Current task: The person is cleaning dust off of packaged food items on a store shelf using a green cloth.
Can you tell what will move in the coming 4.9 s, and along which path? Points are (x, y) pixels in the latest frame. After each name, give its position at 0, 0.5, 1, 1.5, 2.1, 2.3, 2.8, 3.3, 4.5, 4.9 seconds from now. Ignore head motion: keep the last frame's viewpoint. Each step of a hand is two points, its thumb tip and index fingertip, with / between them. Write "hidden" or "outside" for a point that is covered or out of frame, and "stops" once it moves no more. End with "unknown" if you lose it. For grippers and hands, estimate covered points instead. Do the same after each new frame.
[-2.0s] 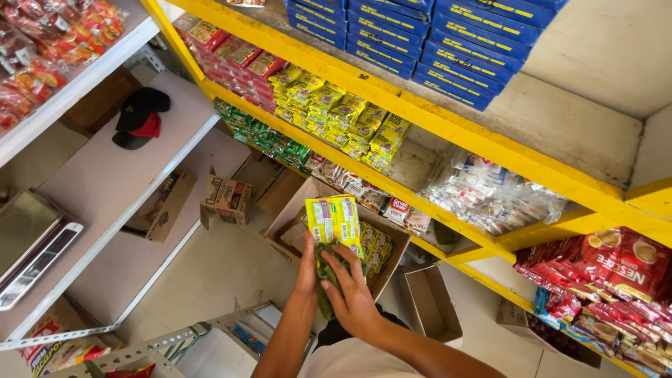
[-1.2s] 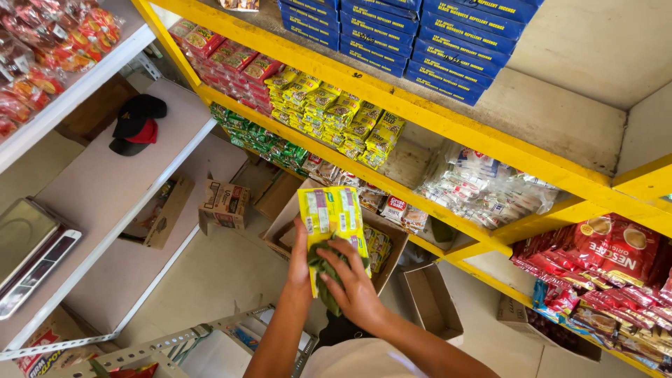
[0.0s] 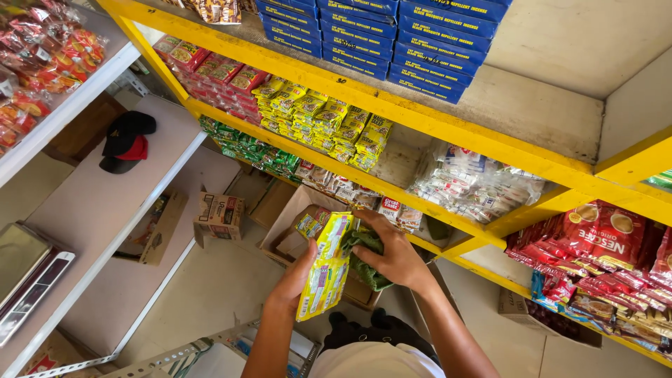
green cloth: (368, 259) (376, 252) (379, 241) (353, 221) (324, 273) (323, 249) (333, 255) (326, 228) (340, 246) (339, 237)
folded strip of yellow sachets: (327, 267) (322, 264) (338, 261) (343, 260) (316, 233) (321, 232) (330, 239) (337, 277) (339, 278) (339, 284)
left hand: (309, 240)/(341, 243) (305, 242)/(324, 240) (346, 281)/(344, 231) (337, 242)/(345, 235) (289, 227)/(312, 222) (301, 233)/(327, 226) (307, 239)/(334, 233) (311, 250)/(342, 243) (316, 256)/(343, 246) (315, 262)/(343, 254)
right hand: (357, 250)/(352, 214) (360, 241)/(355, 235) (368, 224)/(361, 217) (346, 204)/(341, 190) (317, 286)/(307, 264) (317, 251)/(310, 233) (322, 261)/(316, 240) (316, 238)/(313, 217) (330, 253)/(332, 232) (329, 243)/(330, 223)

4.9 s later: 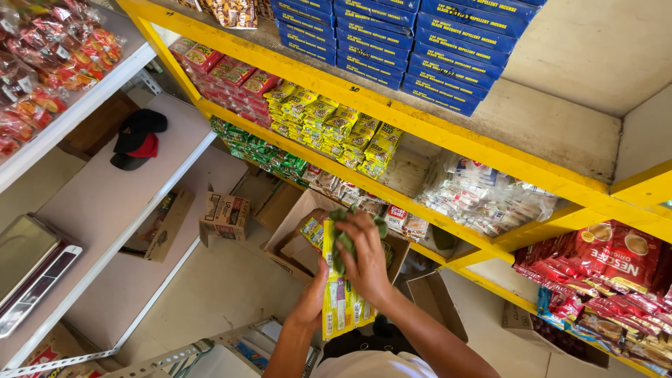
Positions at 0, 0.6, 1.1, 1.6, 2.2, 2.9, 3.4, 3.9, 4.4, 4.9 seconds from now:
green cloth: (345, 238) (324, 275) (331, 252) (389, 233) (384, 253) (378, 244) (392, 217) (331, 267) (370, 231) (379, 228)
folded strip of yellow sachets: (342, 286) (334, 252) (333, 268) (342, 279) (338, 280) (328, 264) (345, 235) (365, 229) (353, 255) (348, 254)
left hand: (319, 262)/(348, 256) (292, 252)/(329, 241) (312, 252)/(337, 244) (326, 267)/(334, 245) (327, 264)/(339, 243) (306, 272)/(330, 236) (330, 260)/(334, 239) (338, 277)/(342, 269) (347, 270)/(350, 248) (349, 259)/(349, 246)
right hand: (335, 244)/(337, 224) (319, 279)/(316, 260) (324, 252)/(324, 237) (383, 231)/(367, 203) (375, 250)/(366, 232) (371, 225)/(364, 212) (392, 197)/(384, 183) (307, 273)/(311, 256) (362, 215)/(364, 213) (364, 216)/(369, 215)

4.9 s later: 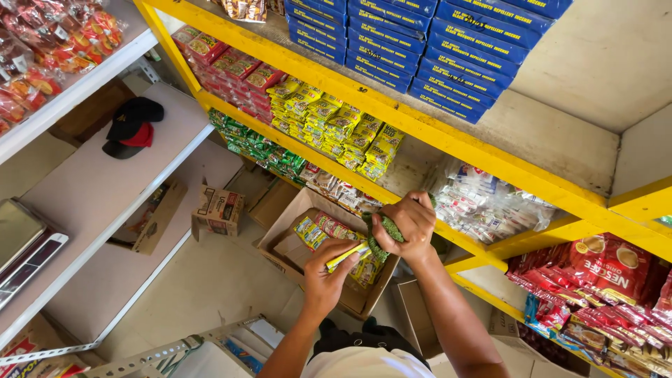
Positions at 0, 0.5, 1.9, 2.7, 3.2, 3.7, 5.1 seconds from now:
green cloth: (390, 228) (381, 233) (364, 239) (334, 260) (338, 230) (343, 238) (350, 298)
folded strip of yellow sachets: (357, 252) (366, 255) (358, 274) (332, 234) (342, 263) (348, 266) (344, 241)
left hand: (357, 257)/(357, 245) (358, 258)/(363, 244) (354, 273)/(369, 265) (309, 228)/(330, 230) (322, 242)/(355, 241) (326, 247)/(358, 248) (313, 233)/(338, 228)
right hand: (375, 215)/(380, 214) (371, 213)/(377, 216) (345, 230)/(351, 216) (327, 271)/(323, 245) (329, 233)/(327, 214) (333, 236)/(334, 222) (342, 303)/(336, 288)

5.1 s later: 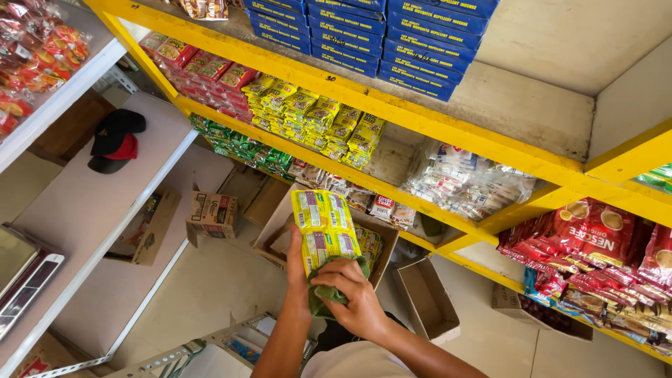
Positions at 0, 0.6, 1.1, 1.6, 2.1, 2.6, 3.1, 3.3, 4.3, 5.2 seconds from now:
green cloth: (329, 290) (341, 214) (328, 278) (333, 242) (320, 271) (339, 195) (368, 226) (356, 227) (370, 227) (329, 261)
folded strip of yellow sachets: (326, 234) (346, 263) (338, 237) (335, 254) (334, 247) (331, 257) (325, 247) (319, 243) (333, 238) (363, 229)
left hand: (294, 229)/(319, 222) (320, 243)/(355, 237) (308, 239)/(338, 238) (306, 245)/(334, 236) (304, 251)/(331, 246) (300, 247)/(330, 241) (297, 237)/(326, 232) (293, 234)/(322, 228) (329, 272)/(318, 227) (322, 258)/(325, 245)
right hand: (321, 296)/(313, 282) (334, 205)/(335, 195) (324, 279)/(320, 262) (327, 236)/(329, 222) (313, 275)/(310, 258) (334, 192)/(337, 174) (357, 216)/(353, 195) (350, 217)/(350, 195) (357, 204)/(354, 202) (320, 256)/(317, 236)

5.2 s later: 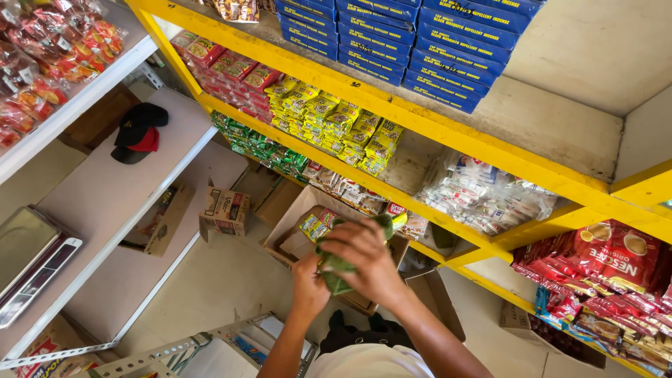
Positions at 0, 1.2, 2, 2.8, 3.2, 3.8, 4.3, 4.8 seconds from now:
green cloth: (339, 267) (372, 242) (322, 225) (322, 214) (328, 261) (332, 288) (341, 235) (344, 243)
folded strip of yellow sachets: (374, 237) (337, 273) (328, 249) (339, 265) (329, 249) (330, 244) (341, 277) (335, 264)
left hand: (331, 263)/(335, 251) (331, 285)/(343, 248) (310, 209)/(330, 214) (311, 234)/(342, 227) (298, 245)/(325, 229) (300, 244)/(309, 221) (323, 254)/(332, 234) (318, 253)/(334, 235)
right hand: (331, 262)/(329, 241) (388, 242)/(358, 231) (314, 234)/(311, 214) (317, 220)/(314, 206) (330, 279)/(321, 251) (329, 303)/(319, 288) (334, 248)/(332, 221) (331, 261)/(326, 233)

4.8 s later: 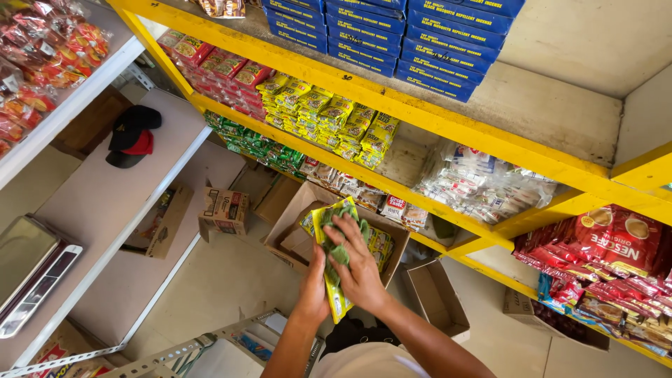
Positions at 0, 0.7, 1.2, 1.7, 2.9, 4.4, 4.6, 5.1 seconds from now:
green cloth: (342, 239) (345, 222) (383, 238) (378, 247) (348, 239) (391, 209) (369, 229) (395, 189)
folded strip of yellow sachets: (335, 260) (340, 275) (332, 269) (326, 268) (365, 220) (355, 259) (358, 267) (346, 248)
left hand: (317, 250)/(332, 232) (320, 255)/(334, 235) (307, 253)/(330, 243) (319, 252)/(328, 233) (342, 258)/(345, 235) (348, 285)/(355, 253) (344, 302)/(357, 252) (327, 246)/(351, 238)
right hand: (330, 258)/(323, 230) (337, 219)/(333, 206) (373, 232)/(365, 206) (363, 237)/(363, 229) (338, 247)/(341, 232) (392, 194)/(389, 198) (362, 219)/(365, 216) (422, 169)/(408, 163)

